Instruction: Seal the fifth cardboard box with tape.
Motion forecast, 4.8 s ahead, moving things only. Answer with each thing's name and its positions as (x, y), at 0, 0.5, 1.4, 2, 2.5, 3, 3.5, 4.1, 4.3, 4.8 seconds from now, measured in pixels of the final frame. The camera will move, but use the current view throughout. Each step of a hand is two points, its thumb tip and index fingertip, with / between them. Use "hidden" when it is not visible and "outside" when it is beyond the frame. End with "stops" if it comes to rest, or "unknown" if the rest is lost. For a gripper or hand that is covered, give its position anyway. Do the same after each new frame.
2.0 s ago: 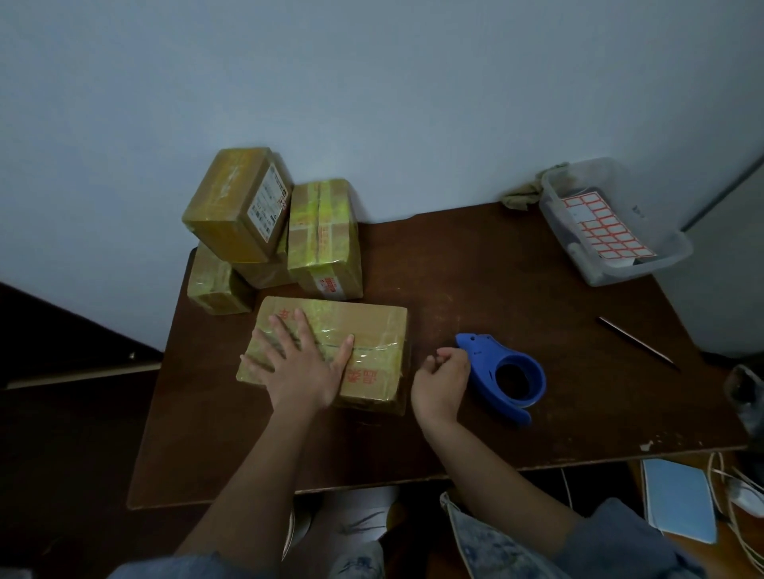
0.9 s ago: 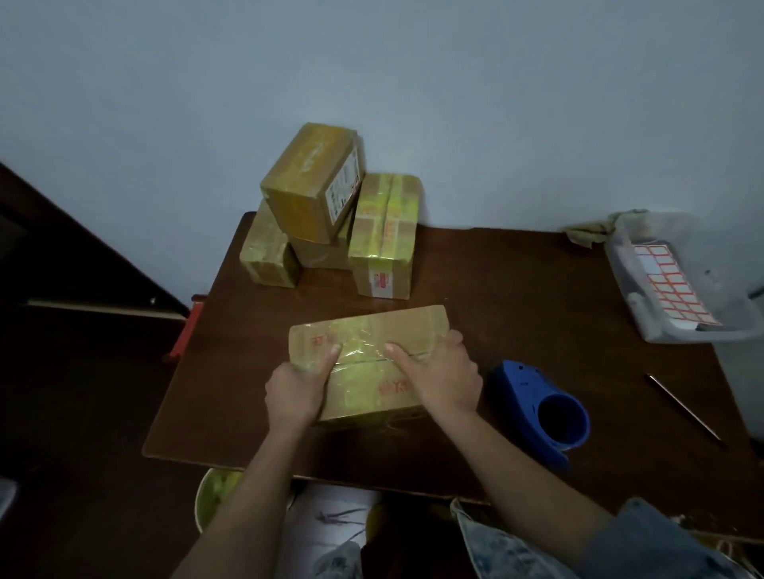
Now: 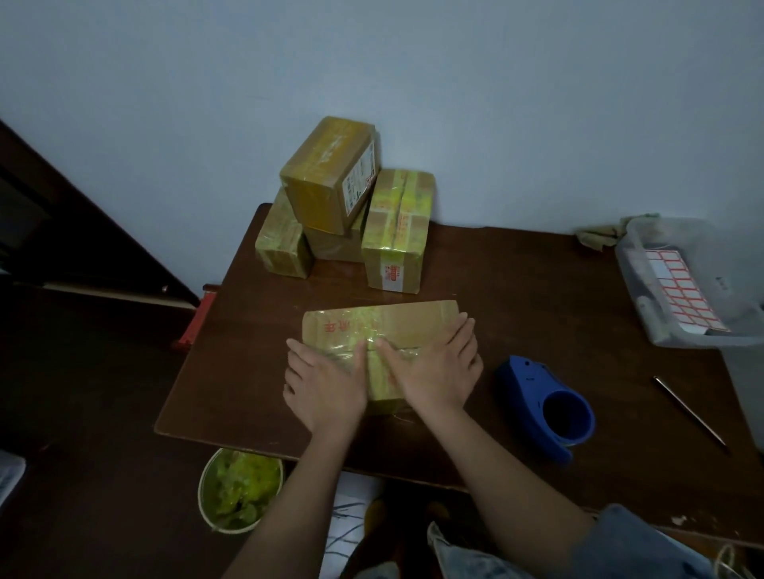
taped cardboard box with red lettering: (381, 352) (381, 350) (381, 353) (382, 352) (396, 361) (451, 361) (465, 361) (454, 341) (453, 341) (457, 354)
blue tape dispenser: (546, 405) (546, 405) (546, 405) (546, 405) (546, 405) (546, 405) (542, 398) (547, 397) (549, 390) (561, 383)
left hand: (361, 338)/(284, 342) (367, 337)/(311, 353) (328, 321)/(324, 362) (325, 315)/(344, 345) (331, 306)/(312, 342) (431, 346)/(398, 296) (486, 363)/(472, 367) (487, 417)/(470, 321) (478, 425)/(470, 323) (514, 336)/(522, 324)
right hand: (379, 335)/(466, 312) (376, 340)/(464, 308) (432, 322)/(443, 335) (447, 312)/(436, 314) (465, 329)/(475, 340) (496, 392)/(504, 405) (533, 391)/(549, 409) (538, 408)/(549, 409) (550, 402)/(569, 386) (578, 406)/(568, 395)

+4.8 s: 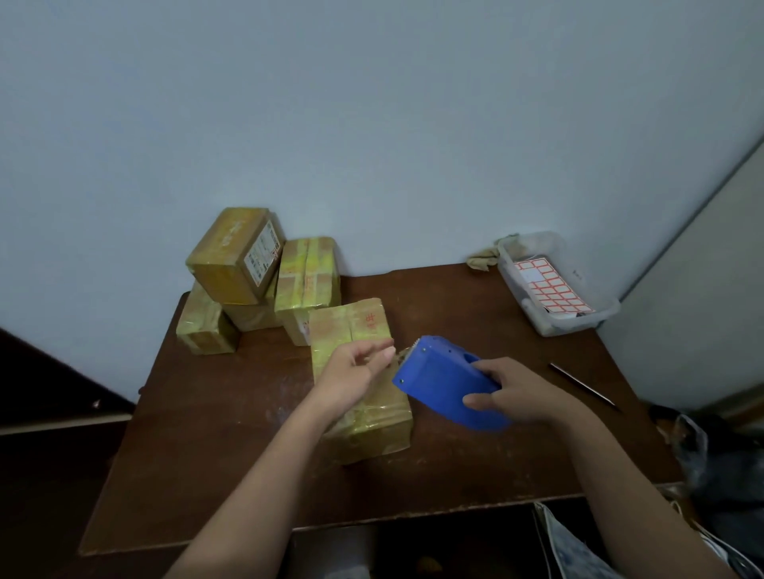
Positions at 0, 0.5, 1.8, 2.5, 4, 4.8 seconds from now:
blue tape dispenser: (451, 382) (433, 404) (445, 401) (450, 407) (483, 391) (490, 401)
left hand: (393, 350)/(399, 339) (369, 380)/(376, 379) (307, 379)/(311, 393) (305, 382)/(311, 399) (281, 426)/(289, 439) (292, 424)/(301, 441)
right hand: (459, 396)/(452, 390) (435, 415)/(432, 407) (409, 379)/(448, 395) (408, 394)/(459, 393) (438, 385)/(474, 373) (446, 392)/(477, 382)

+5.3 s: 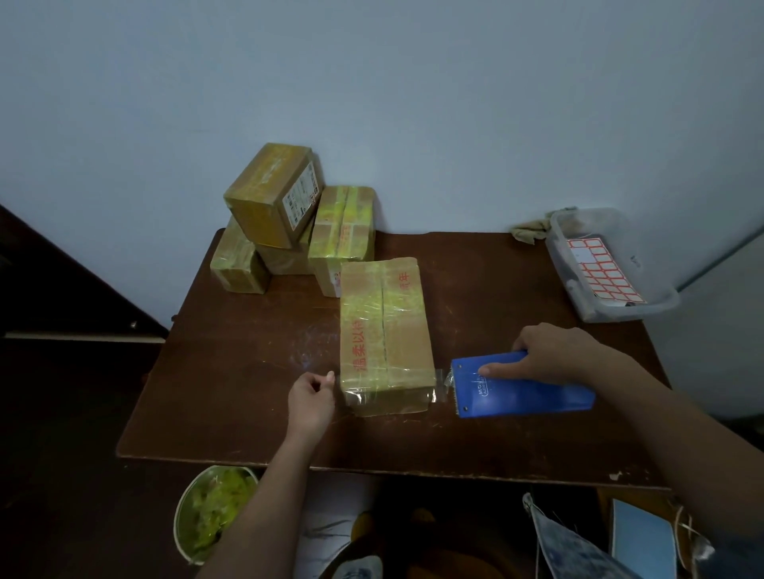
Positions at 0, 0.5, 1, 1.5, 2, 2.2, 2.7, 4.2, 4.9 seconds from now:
taped cardboard box with red lettering: (386, 335) (386, 335) (386, 335) (395, 330) (399, 324) (399, 322) (407, 323) (397, 335) (394, 332)
blue tape dispenser: (519, 384) (514, 388) (522, 394) (523, 396) (534, 385) (543, 387) (527, 389) (499, 386) (499, 386)
left hand: (328, 371)/(333, 387) (335, 375)/(336, 391) (331, 389)/(293, 399) (433, 345)/(426, 310) (444, 358)/(425, 312) (448, 362)/(425, 311) (447, 360)/(426, 311) (355, 353)/(348, 350) (355, 357)/(360, 360)
right hand: (478, 369)/(516, 367) (473, 369)/(518, 379) (480, 374)/(528, 385) (488, 368)/(523, 396) (500, 358)/(530, 384) (511, 361)/(531, 378) (483, 367)/(524, 375) (451, 373)/(437, 388) (442, 373)/(433, 382)

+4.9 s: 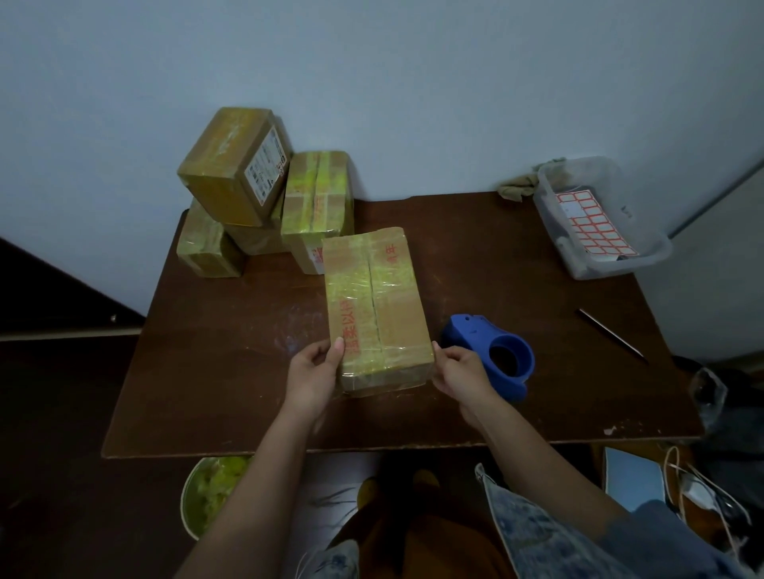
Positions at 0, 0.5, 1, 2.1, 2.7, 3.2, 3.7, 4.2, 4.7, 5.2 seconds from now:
left hand: (340, 338)/(345, 340) (337, 333)/(339, 330) (354, 341)/(352, 347) (361, 361)/(351, 329) (344, 371)/(332, 326) (314, 329)/(315, 310) (323, 347)/(328, 329) (320, 334)/(314, 321) (329, 331)/(344, 323) (337, 332)/(327, 301)
right hand: (433, 346)/(424, 356) (434, 323)/(433, 321) (400, 334)/(407, 324) (377, 365)/(404, 305) (403, 367)/(416, 307) (437, 307)/(438, 290) (419, 320)/(420, 299) (402, 311)/(426, 296) (376, 321)/(405, 300) (405, 328)/(425, 297)

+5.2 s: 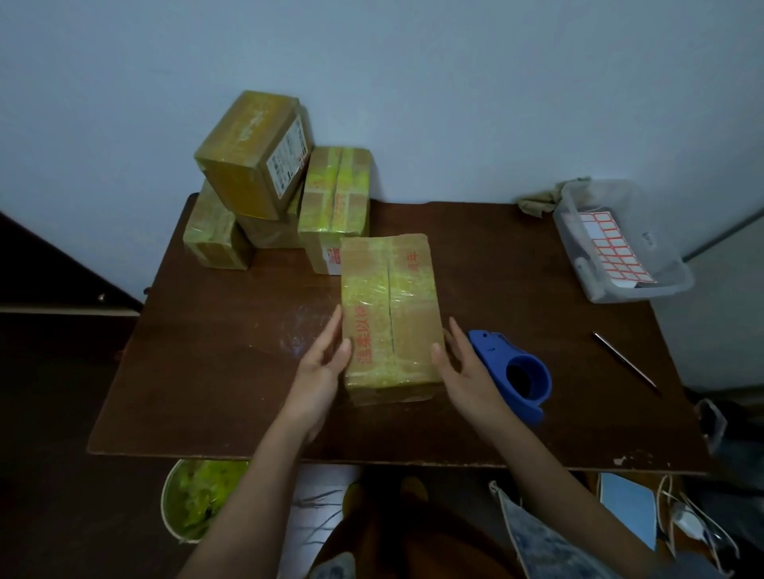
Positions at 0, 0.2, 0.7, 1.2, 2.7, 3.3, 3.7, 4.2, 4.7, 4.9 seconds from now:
taped cardboard box with red lettering: (392, 318) (391, 317) (394, 321) (394, 324) (385, 357) (406, 312) (403, 309) (409, 312) stops
left hand: (356, 342)/(346, 307) (380, 392)/(374, 333) (367, 403)/(373, 333) (366, 407)/(372, 337) (344, 332)/(273, 313) (392, 336)/(361, 285) (416, 369)/(370, 291) (402, 342)/(409, 312) (441, 382)/(442, 344) (439, 374)/(441, 345)
right hand: (428, 343)/(448, 312) (397, 377)/(445, 309) (449, 397)/(437, 311) (423, 400)/(432, 318) (424, 313)/(446, 323) (441, 307)/(453, 271) (436, 314)/(447, 281) (516, 345)/(517, 335) (485, 377)/(499, 379) (490, 376)/(505, 371)

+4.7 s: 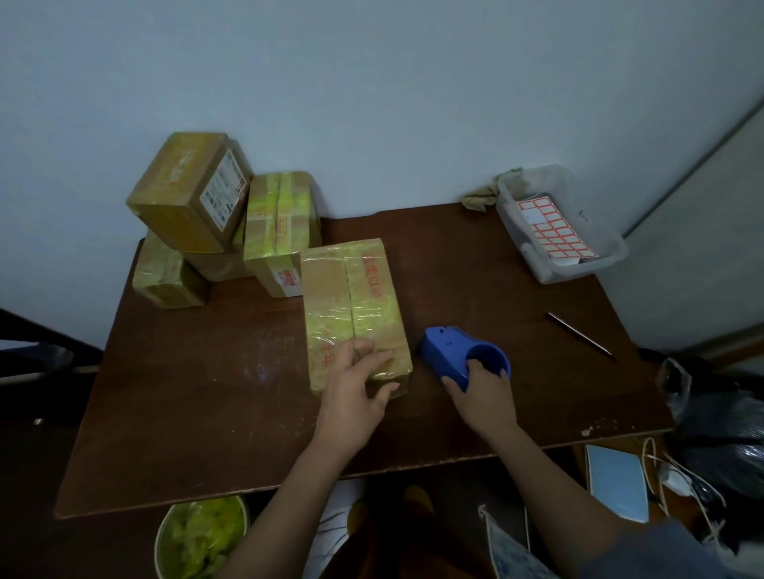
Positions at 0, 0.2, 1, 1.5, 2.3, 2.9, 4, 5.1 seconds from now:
blue tape dispenser: (466, 361) (465, 359) (430, 333) (415, 339) (423, 354) (464, 368) (495, 371) (484, 368)
left hand: (395, 384)/(391, 347) (392, 376)/(391, 348) (367, 323)/(390, 301) (366, 328)/(374, 312) (343, 317)/(346, 333) (296, 332)/(305, 348) (290, 378)/(301, 392) (299, 379)/(309, 396)
right hand: (445, 373)/(461, 372) (451, 370)/(465, 363) (448, 358)/(436, 329) (437, 357)/(420, 339) (401, 326)/(423, 348) (433, 344)/(452, 353) (448, 361)/(496, 357) (441, 354)/(477, 353)

